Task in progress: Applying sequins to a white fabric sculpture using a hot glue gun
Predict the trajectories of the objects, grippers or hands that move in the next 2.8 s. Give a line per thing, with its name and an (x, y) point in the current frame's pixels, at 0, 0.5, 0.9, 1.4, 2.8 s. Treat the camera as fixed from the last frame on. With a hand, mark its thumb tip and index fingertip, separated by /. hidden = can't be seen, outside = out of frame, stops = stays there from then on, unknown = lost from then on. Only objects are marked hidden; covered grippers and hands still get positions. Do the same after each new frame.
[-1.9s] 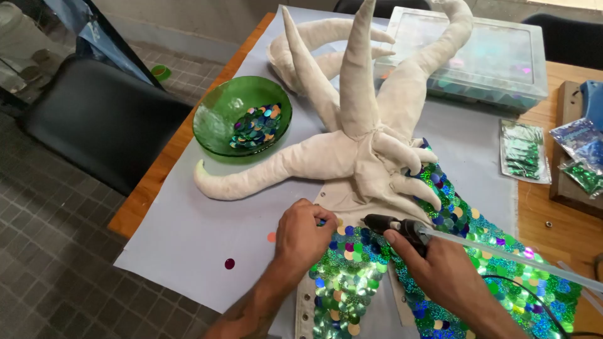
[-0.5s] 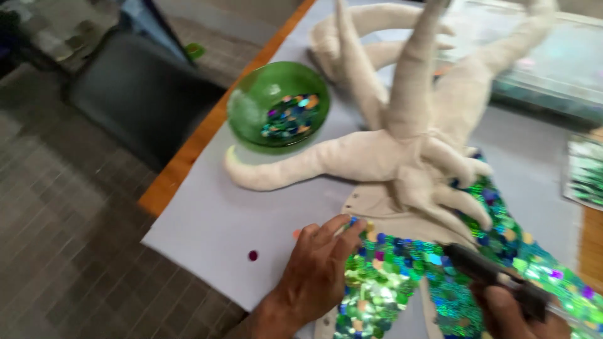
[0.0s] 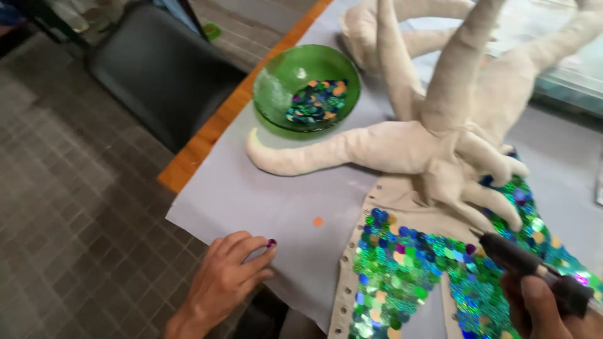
black hot glue gun: (541, 273) (484, 259) (442, 234) (443, 231) (474, 235)
magenta sequin: (271, 243) (273, 261) (328, 247) (400, 228) (408, 227)
left hand: (271, 268)/(274, 249) (259, 269)/(271, 264) (336, 262)/(336, 254) (397, 231)/(395, 230) (389, 225)/(403, 228)
right hand: (570, 265)/(554, 267) (465, 262)/(479, 287) (430, 236)/(465, 269) (427, 231)/(452, 253) (456, 239)/(469, 257)

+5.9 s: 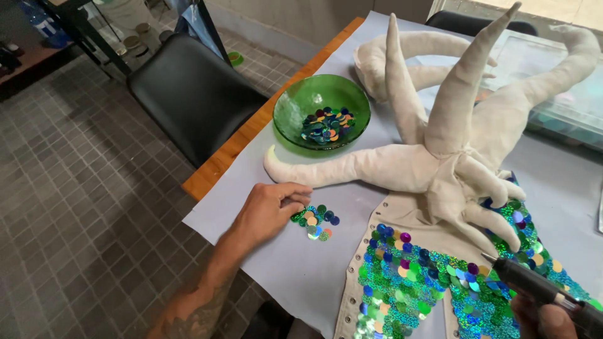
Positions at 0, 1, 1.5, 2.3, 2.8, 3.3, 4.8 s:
black hot glue gun: (556, 297) (532, 294) (481, 275) (455, 249) (454, 249) (476, 257) (534, 306)
green sequin: hidden (311, 223) (378, 258) (393, 246) (401, 240) (411, 242) (410, 243)
left hand: (300, 208)/(312, 192) (311, 222)/(312, 222) (383, 248)/(381, 249) (399, 243)/(400, 239) (398, 243)/(399, 241) (407, 240)/(407, 244) (397, 240)/(414, 236)
right hand: (590, 304)/(587, 292) (522, 295)/(522, 288) (464, 278)/(479, 306) (442, 244)/(451, 253) (442, 246)/(457, 271) (457, 257)/(493, 304) (513, 305)/(501, 309)

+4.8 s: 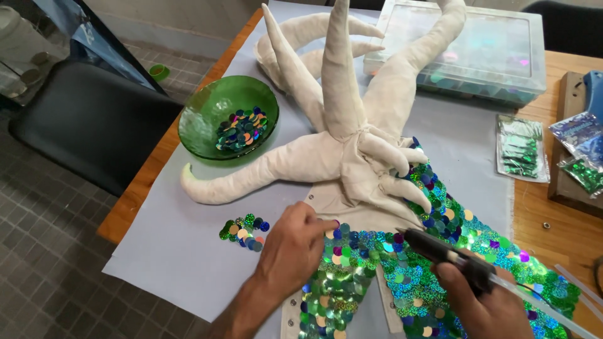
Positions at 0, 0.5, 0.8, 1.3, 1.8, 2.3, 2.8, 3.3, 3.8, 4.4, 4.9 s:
black hot glue gun: (454, 259) (445, 264) (445, 263) (442, 265) (438, 269) (440, 272) (434, 272) (434, 264) (428, 265) (432, 263) (421, 257)
left hand: (323, 229)/(338, 221) (329, 239)/(341, 226) (332, 239)/(341, 225) (312, 248)/(326, 219) (316, 262)/(339, 230) (313, 260)/(334, 224) (316, 258)/(331, 225) (308, 263)/(329, 223) (299, 244)/(314, 213) (265, 233)/(264, 205) (273, 231)/(272, 230)
right hand: (435, 264)/(431, 268) (435, 268)/(423, 275) (434, 266)/(425, 270) (430, 266)/(426, 282) (427, 273)/(427, 276) (426, 276)/(428, 284) (421, 277)/(424, 286) (421, 270)/(422, 283) (418, 271)/(422, 288) (420, 271)/(422, 268) (409, 265)/(415, 272)

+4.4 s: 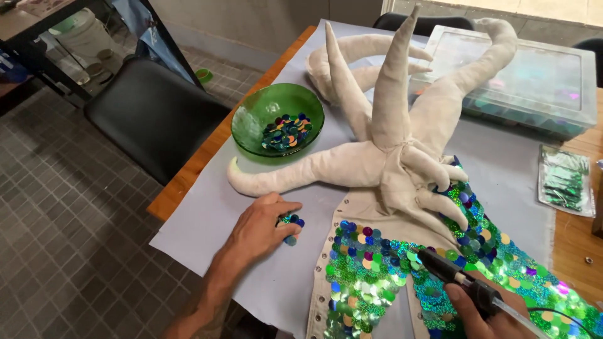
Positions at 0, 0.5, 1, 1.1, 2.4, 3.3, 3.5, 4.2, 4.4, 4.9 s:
black hot glue gun: (462, 279) (451, 271) (421, 239) (419, 237) (442, 251) (464, 273) (463, 272) (470, 272) stops
dark blue sequin: hidden hidden (374, 230) (373, 229) hidden hidden hidden (386, 235) stops
left hand: (298, 229)/(300, 203) (309, 227)/(308, 225) (371, 229)/(374, 223) (370, 227)/(374, 223) (382, 233)/(382, 233) (357, 245)/(387, 231) (358, 254)/(388, 233) (286, 226)/(285, 216) (280, 218)/(281, 213) (285, 216)/(287, 207)
right hand: (449, 284)/(450, 283) (440, 276)/(443, 287) (404, 241)/(430, 271) (404, 237)/(435, 270) (428, 255)/(451, 298) (454, 276)/(463, 321) (454, 278)/(457, 306) (460, 272)/(457, 283) (462, 275)/(455, 298) (464, 268)/(455, 302)

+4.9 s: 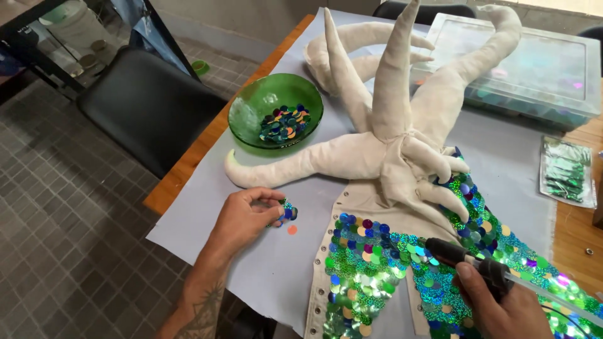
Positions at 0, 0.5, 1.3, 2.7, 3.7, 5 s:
black hot glue gun: (473, 263) (471, 264) (471, 263) (431, 231) (457, 246) (500, 272)
dark teal sequin: hidden hidden (297, 210) (389, 229) stops
left hand: (283, 210)/(285, 200) (286, 219)/(289, 198) (293, 209)/(296, 208) (383, 232)/(387, 231) (387, 232)/(386, 240) (371, 235)/(384, 223)
right hand: (464, 260)/(454, 294) (463, 262)/(454, 297) (463, 266)/(458, 296) (413, 230)/(444, 267) (442, 250)/(476, 297) (495, 280)/(486, 283)

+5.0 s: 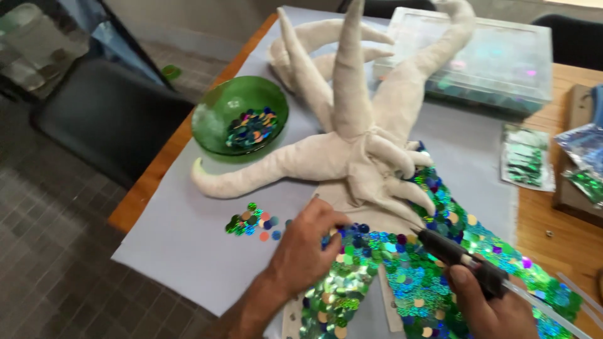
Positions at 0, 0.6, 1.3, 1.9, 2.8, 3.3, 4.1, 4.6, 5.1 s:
black hot glue gun: (465, 260) (459, 258) (435, 273) (409, 235) (406, 227) (405, 226) (409, 230) (435, 240) (471, 271)
left hand: (338, 236)/(350, 222) (244, 209)/(251, 200) (248, 208)/(253, 207) (358, 241)/(357, 239) (363, 238)/(363, 233) (357, 227)/(358, 219) (363, 228)/(364, 234) (361, 228)/(363, 236) (329, 234)/(374, 229)
right hand: (460, 269)/(455, 271) (447, 258)/(453, 258) (424, 284)/(426, 287) (395, 236)/(424, 267) (392, 230)/(424, 260) (390, 229)/(424, 259) (392, 231)/(428, 263) (423, 249)/(454, 287) (463, 278)/(443, 279)

